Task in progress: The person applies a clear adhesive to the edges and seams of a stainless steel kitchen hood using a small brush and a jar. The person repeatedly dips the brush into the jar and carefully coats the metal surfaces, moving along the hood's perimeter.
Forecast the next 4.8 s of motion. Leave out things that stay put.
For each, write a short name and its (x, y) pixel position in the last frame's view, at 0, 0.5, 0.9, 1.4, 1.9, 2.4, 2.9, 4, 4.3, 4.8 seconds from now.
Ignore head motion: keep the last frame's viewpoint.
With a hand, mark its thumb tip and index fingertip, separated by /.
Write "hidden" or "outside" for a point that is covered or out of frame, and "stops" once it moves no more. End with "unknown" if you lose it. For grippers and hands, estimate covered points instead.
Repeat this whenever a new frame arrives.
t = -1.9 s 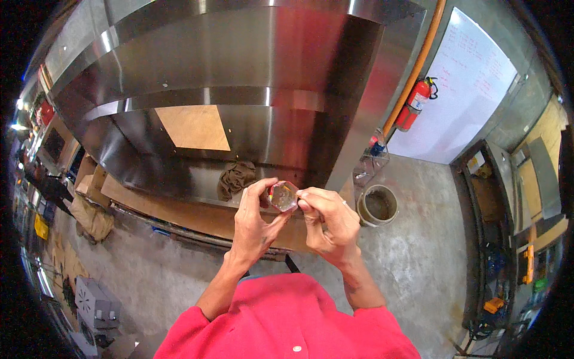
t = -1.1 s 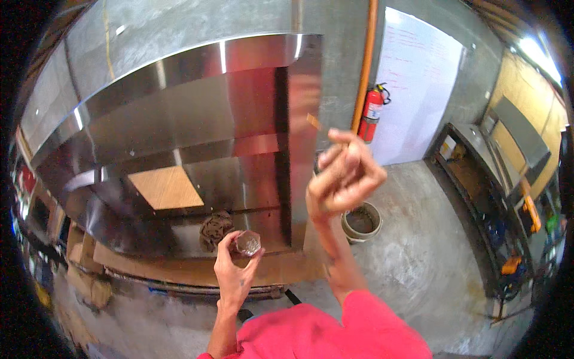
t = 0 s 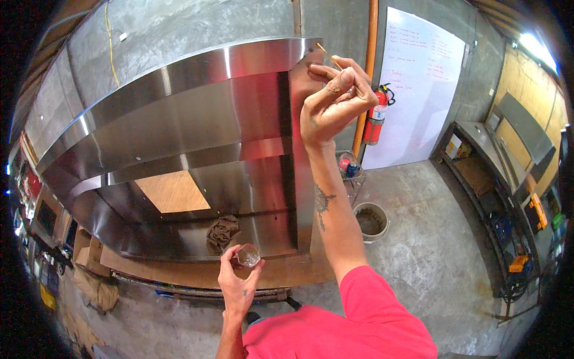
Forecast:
small glass jar: (248, 257) (248, 254) (249, 238) (257, 239) (259, 238) (254, 240) stops
thin orange brush: (333, 59) (343, 73) (279, 218) (261, 238) (265, 233) (340, 85) (330, 69) (328, 67) (327, 67) (324, 85)
left hand: (262, 263)/(238, 247) (262, 261)/(239, 244) (261, 245)/(238, 226) (266, 249)/(245, 227) (268, 246)/(245, 226) (268, 247)/(244, 229) stops
right hand: (339, 72)/(348, 72) (353, 94)/(368, 93) (292, 223)/(298, 216) (268, 240)/(269, 236) (274, 238)/(276, 231) (348, 107)/(365, 102) (335, 82)/(348, 78) (332, 82)/(347, 79) (332, 81)/(347, 78) (336, 109)/(353, 106)

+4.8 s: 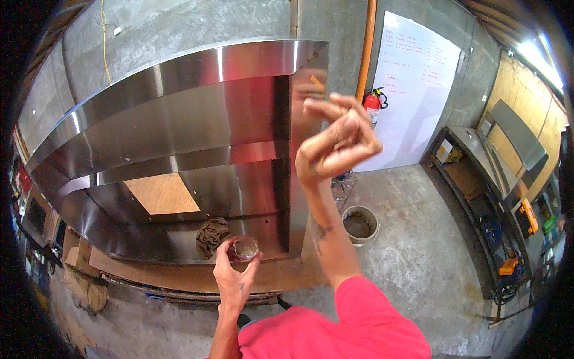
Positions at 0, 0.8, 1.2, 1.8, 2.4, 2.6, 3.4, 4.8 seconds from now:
thin orange brush: (325, 91) (251, 241) (285, 201) (328, 80) (322, 76) (323, 76) (266, 245) (320, 85)
right hand: (336, 115)/(354, 113) (257, 242)/(258, 238) (300, 210)/(309, 205) (333, 93)/(349, 90) (328, 91)/(342, 88) (328, 90)/(344, 88) (265, 246)/(273, 241) (323, 96)/(337, 98)

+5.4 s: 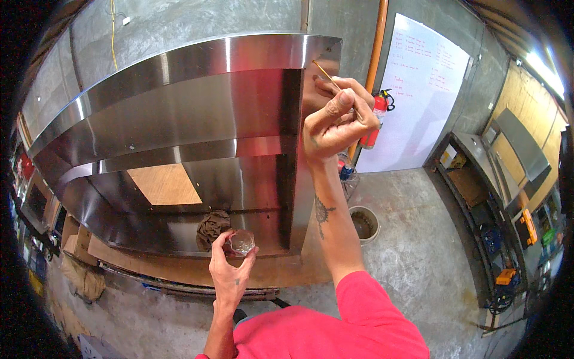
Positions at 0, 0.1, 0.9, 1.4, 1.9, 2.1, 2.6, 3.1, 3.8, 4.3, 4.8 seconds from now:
small glass jar: (240, 243) (240, 240) (237, 235) (241, 233) (234, 238) (237, 239) (236, 239) (237, 238) (238, 241) (236, 237) (246, 224)
thin orange brush: (334, 83) (334, 79) (282, 168) (247, 234) (310, 138) (339, 82) (328, 83) (328, 82) (327, 81) (296, 136) (275, 222)
left hand: (254, 250)/(231, 232) (254, 248)/(231, 230) (251, 242)/(227, 224) (251, 242)/(228, 221) (250, 245)/(225, 227) (251, 247)/(227, 228) (250, 247)/(226, 229) (251, 246)/(227, 228) (252, 249)/(228, 230) (249, 245)/(226, 227) (257, 236)/(237, 211)
right hand: (333, 89)/(348, 92) (334, 86)/(348, 89) (300, 179)/(308, 173) (256, 239)/(253, 231) (329, 164)/(340, 163) (349, 100)/(360, 102) (329, 91)/(344, 92) (328, 89)/(343, 91) (330, 90)/(345, 92) (319, 160)/(331, 157) (281, 231)/(293, 228)

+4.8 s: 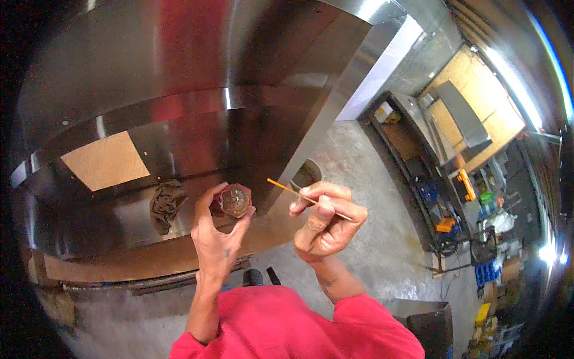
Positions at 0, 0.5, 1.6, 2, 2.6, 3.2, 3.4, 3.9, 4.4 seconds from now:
small glass jar: (234, 200) (226, 201) (228, 204) (227, 208) (229, 207) (230, 208) (230, 208) (233, 202) (238, 213)
thin orange brush: (305, 197) (239, 208) (382, 78) (374, 43) (375, 40) (383, 41) (382, 43) (268, 218) (245, 215)
left hand: (248, 212)/(221, 187) (234, 217)/(211, 182) (239, 220)/(219, 188) (239, 222)/(220, 193) (241, 221)/(221, 192) (241, 222)/(222, 192) (241, 222)/(221, 192) (244, 219)/(223, 186) (246, 230)/(226, 197)
right hand: (316, 207)/(327, 201) (244, 216)/(248, 211) (375, 95)/(394, 99) (366, 55)/(379, 54) (369, 51)/(379, 49) (375, 52)/(386, 51) (377, 59)/(390, 59) (267, 215)/(274, 213) (251, 221)/(252, 219)

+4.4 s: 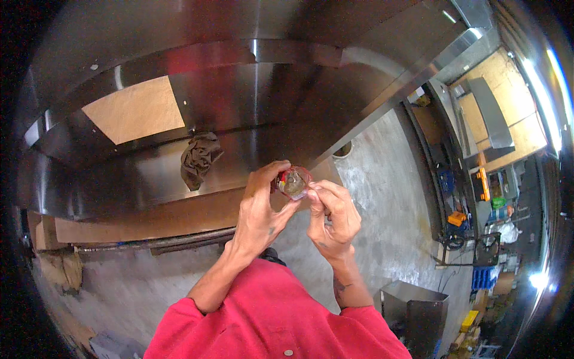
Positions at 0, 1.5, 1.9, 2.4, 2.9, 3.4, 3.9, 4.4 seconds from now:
small glass jar: (293, 181) (234, 209) (236, 208) stops
thin orange brush: (307, 186) (306, 186) (299, 176) stops
left hand: (298, 199)/(284, 164) (240, 215)/(229, 199) (242, 214)/(230, 198) stops
right hand: (311, 192)/(316, 190) (304, 189)/(307, 187) (300, 182)/(304, 181) stops

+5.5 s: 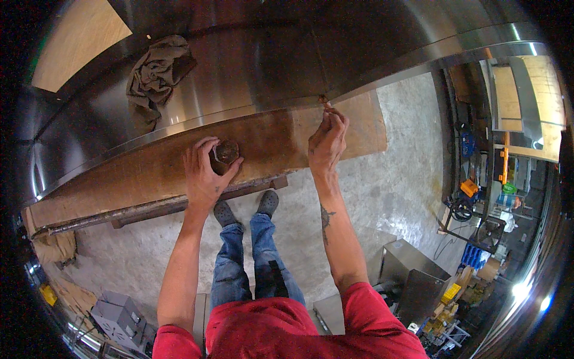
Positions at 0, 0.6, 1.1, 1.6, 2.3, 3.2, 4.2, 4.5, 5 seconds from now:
small glass jar: (225, 154) (225, 154) (227, 154) (247, 150) (253, 142) (233, 148) (230, 152) stops
thin orange brush: (326, 103) (327, 103) (329, 106) (318, 117) (304, 132) hidden (266, 150) (326, 112) (328, 109)
left hand: (236, 162)/(214, 139) (236, 162)/(214, 139) (238, 162)/(216, 139) (257, 159)/(236, 136) (265, 151)/(248, 128) (249, 157)/(234, 136) (241, 162)/(224, 140) (240, 161)/(218, 137) (237, 162)/(218, 138)
right hand: (326, 116)/(330, 114) (326, 117)/(331, 115) (329, 117)/(335, 113) (325, 141)/(333, 127) (314, 144)/(312, 132) (290, 161)/(291, 153) (272, 156)/(273, 149) (326, 126)/(327, 118) (327, 124)/(332, 112)

